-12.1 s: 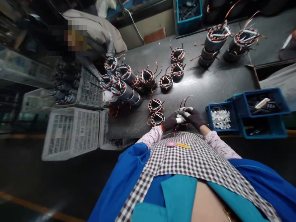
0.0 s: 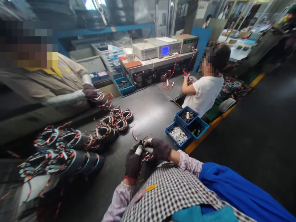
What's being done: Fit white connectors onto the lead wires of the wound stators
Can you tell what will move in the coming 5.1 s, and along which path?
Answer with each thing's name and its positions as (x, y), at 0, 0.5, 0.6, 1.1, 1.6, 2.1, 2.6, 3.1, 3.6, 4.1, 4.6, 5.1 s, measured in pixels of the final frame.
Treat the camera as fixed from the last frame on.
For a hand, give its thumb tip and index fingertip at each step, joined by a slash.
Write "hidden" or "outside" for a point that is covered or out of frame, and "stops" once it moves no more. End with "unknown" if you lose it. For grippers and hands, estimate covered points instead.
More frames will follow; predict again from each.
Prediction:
wound stator with lead wires: (148, 156) (147, 151) (147, 151) (147, 150) (147, 149) (150, 149) (149, 148) (145, 152) (152, 149) (149, 148) (148, 149) (145, 150)
right hand: (144, 150)/(143, 149) (162, 141)/(160, 140) (162, 143)/(160, 143) (153, 145)/(153, 147) (154, 149)/(154, 147) unknown

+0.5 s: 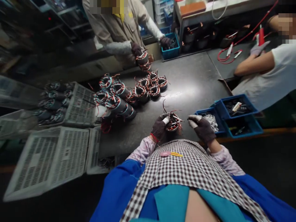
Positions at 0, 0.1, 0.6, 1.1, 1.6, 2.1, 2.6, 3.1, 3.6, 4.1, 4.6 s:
right hand: (190, 121)/(188, 119) (189, 123)/(187, 122) (179, 120)/(178, 122) (178, 125)/(178, 123) unknown

